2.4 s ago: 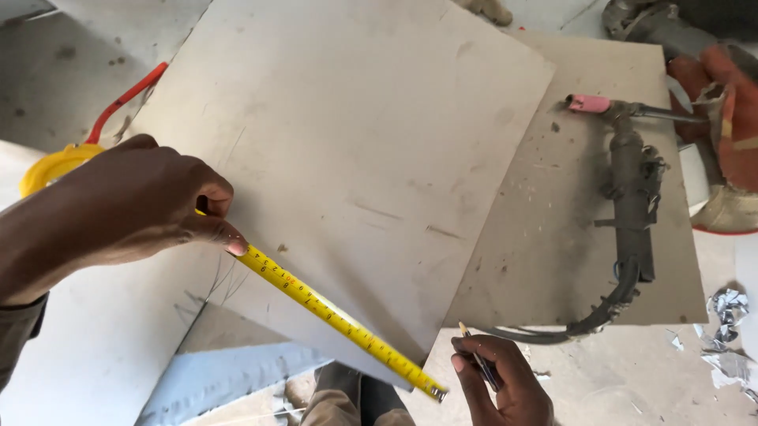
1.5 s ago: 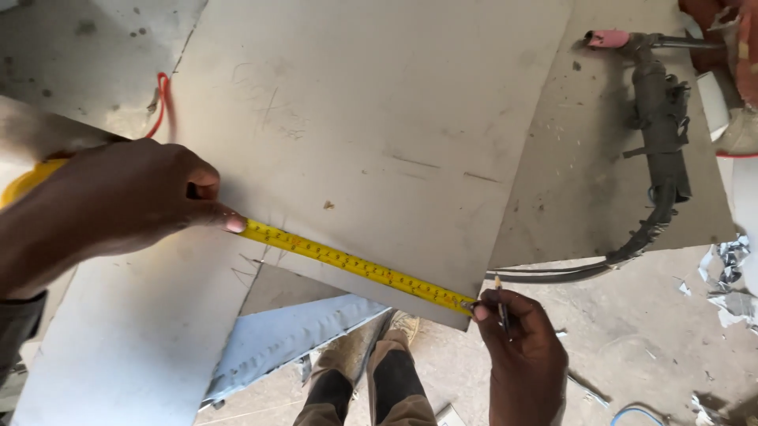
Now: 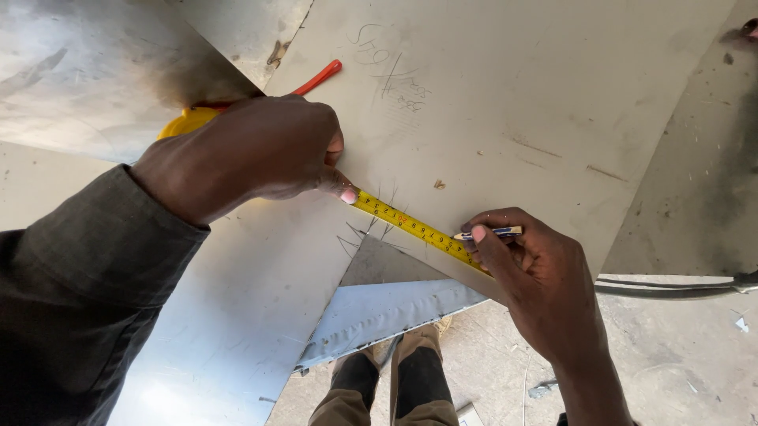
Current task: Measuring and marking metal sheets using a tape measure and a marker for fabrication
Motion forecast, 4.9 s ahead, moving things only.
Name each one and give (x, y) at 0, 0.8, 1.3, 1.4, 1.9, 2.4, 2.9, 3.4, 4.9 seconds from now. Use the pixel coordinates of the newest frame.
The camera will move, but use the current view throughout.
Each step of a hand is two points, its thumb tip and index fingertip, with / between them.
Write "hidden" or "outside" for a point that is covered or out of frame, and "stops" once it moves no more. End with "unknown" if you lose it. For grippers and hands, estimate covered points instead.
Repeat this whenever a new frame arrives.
yellow tape measure: (373, 206) (373, 206) (373, 206) (375, 207) (372, 206) (376, 208) (506, 114) hidden (690, 177)
short blue pencil: (491, 232) (491, 230) (504, 227) (499, 235) (489, 236) (590, 257) outside hidden hidden
left hand: (350, 199)/(300, 184) (350, 199)/(296, 186) (349, 203)/(298, 188) (349, 202)/(298, 186) (349, 202)/(297, 186) (349, 203)/(294, 181) (426, 141)/(370, 188) unknown
right hand: (478, 229)/(466, 237) (474, 228)/(467, 236) (492, 225)/(481, 216) (485, 232)/(470, 226) (474, 231)/(465, 234) (575, 246)/(554, 226) outside unknown

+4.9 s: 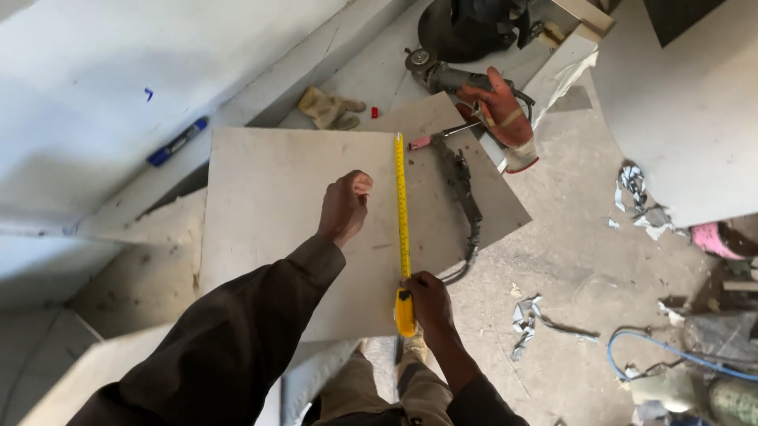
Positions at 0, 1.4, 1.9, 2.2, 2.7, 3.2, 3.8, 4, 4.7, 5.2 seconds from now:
yellow tape measure: (404, 243) (392, 218) (395, 209) (395, 209) (396, 208) (395, 209) (397, 218) (397, 224) (400, 241) (400, 252)
short blue pencil: hidden hidden (395, 224) (390, 219) (391, 220) (390, 219) (375, 233) (410, 244) (413, 300) (415, 334)
left hand: (366, 196)/(371, 185) (400, 183)/(393, 133) (401, 184)/(392, 138) (401, 183)/(388, 151) (400, 183)/(388, 151) (400, 182)/(389, 148) (399, 184)/(391, 145) (400, 182)/(391, 146) (404, 187)/(394, 159) (408, 198)/(396, 163)
right hand: (401, 280)/(401, 286) (389, 252)/(390, 244) (391, 227)/(391, 226) (389, 220)/(388, 223) (389, 222)/(388, 224) (391, 221)/(389, 223) (374, 234)/(368, 239) (408, 249)/(402, 243) (399, 324)/(406, 330) (399, 338)/(402, 344)

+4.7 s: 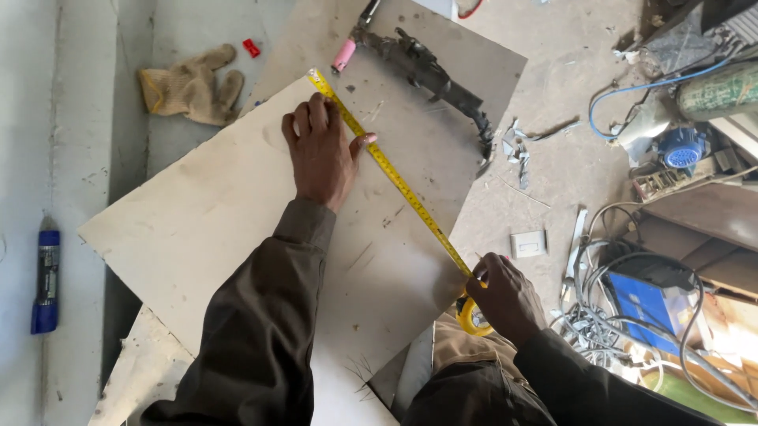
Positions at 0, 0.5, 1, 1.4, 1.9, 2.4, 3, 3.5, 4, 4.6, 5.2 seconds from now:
short blue pencil: (468, 250) (486, 274) (494, 271) (487, 277) (485, 276) (485, 276) (503, 289) (492, 296) (479, 304) hidden hidden
left hand: (373, 135)/(333, 106) (386, 145)/(341, 112) (390, 149)/(369, 141) (385, 163)/(367, 142) (390, 180)/(390, 175) (471, 275)/(469, 268) stops
right hand: (467, 280)/(476, 278) (475, 291)/(478, 292) (473, 294)/(482, 287) (479, 293)/(477, 291) (478, 291)/(476, 290) (479, 293)/(477, 292) (485, 297)/(485, 290) (497, 322)/(491, 303) (483, 312)/(481, 302) (482, 307)/(477, 303) (485, 305)/(482, 301)

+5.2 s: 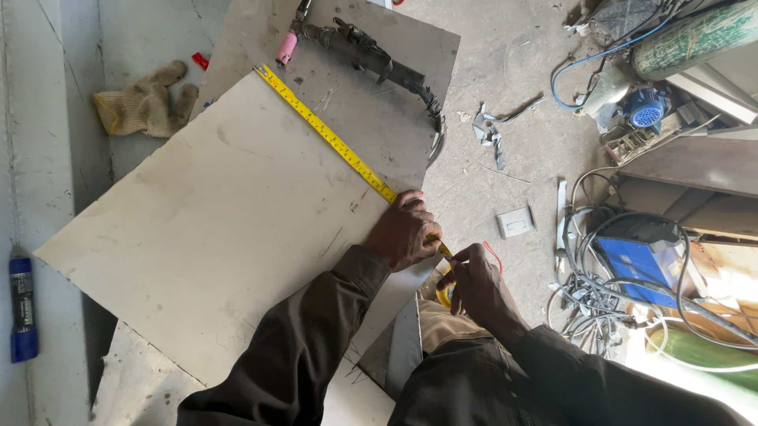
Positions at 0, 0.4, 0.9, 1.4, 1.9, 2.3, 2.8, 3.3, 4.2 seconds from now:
yellow tape measure: (373, 180) (374, 181) (377, 185) (386, 166) (394, 259) (424, 353) (575, 362) (494, 397) (454, 311)
left hand: (439, 241)/(437, 239) (440, 243)/(437, 238) (441, 241)/(440, 238) (476, 227)/(475, 223) (419, 298)/(390, 280) (452, 359)/(414, 347) (522, 347)/(509, 341) (537, 413)/(460, 356) outside
right hand: (455, 266)/(453, 264) (483, 259)/(468, 251) (452, 274)/(452, 264) (471, 243)/(464, 248) (440, 300)/(436, 312) (486, 366)/(482, 379) (558, 350)/(527, 354) (501, 377)/(455, 374) (417, 314)/(405, 325)

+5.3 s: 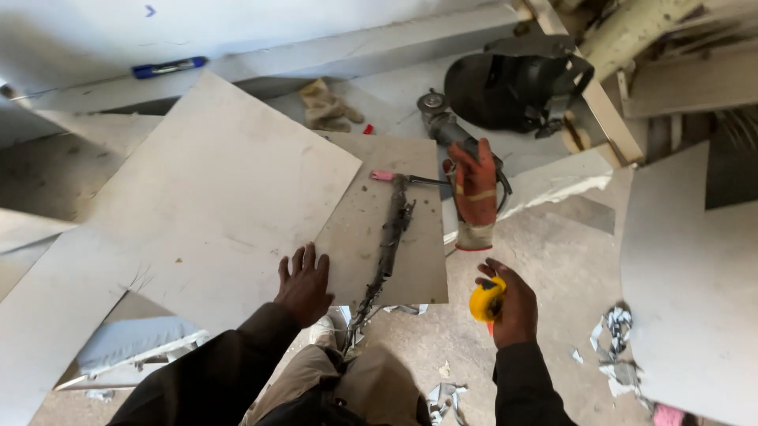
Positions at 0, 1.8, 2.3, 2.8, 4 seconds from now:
yellow tape measure: (487, 299) hidden hidden (499, 170) (285, 382)
large metal sheet with L-shaped strip: (213, 207) outside stops
yellow try square with black handle: hidden hidden hidden (342, 78) (250, 292)
left hand: (329, 299)/(326, 259) (280, 131)/(271, 129) (257, 127)/(252, 131) (334, 9)/(338, 21) (154, 339)/(163, 351)

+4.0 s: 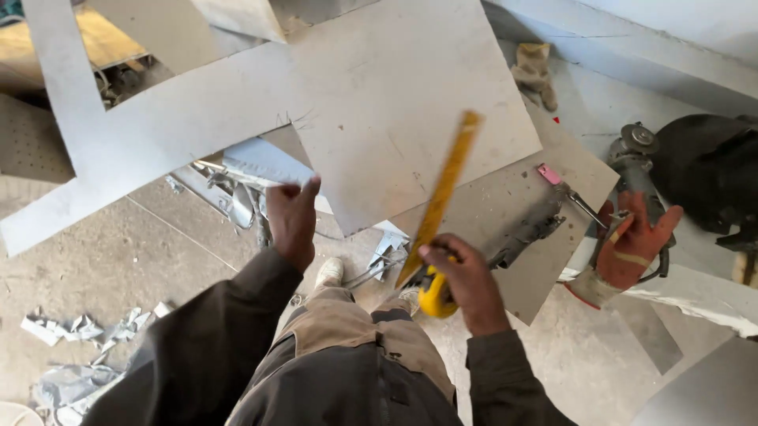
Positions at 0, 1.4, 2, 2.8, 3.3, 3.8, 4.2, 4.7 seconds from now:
yellow tape measure: (436, 293) (356, 308) (368, 320) (373, 210) stops
short blue pencil: hidden hidden hidden (410, 167) (386, 270) (331, 298) stops
yellow try square with black handle: (441, 199) (332, 248) (311, 263) (289, 262) (306, 259) (309, 257) (312, 252) (315, 249)
left hand: (328, 181)/(317, 193) (314, 310)/(324, 305) (317, 311)/(323, 302) (306, 305)/(304, 301) (324, 301)/(321, 298) (329, 300)/(327, 297) (333, 298)/(330, 296) (333, 297)/(334, 294)
right hand: (420, 250)/(422, 247) (328, 282)/(340, 285) (360, 277)/(359, 272) (389, 184)/(402, 167) (375, 270)/(371, 260) (336, 301)/(328, 290) (326, 305)/(329, 300) (326, 305)/(329, 300)

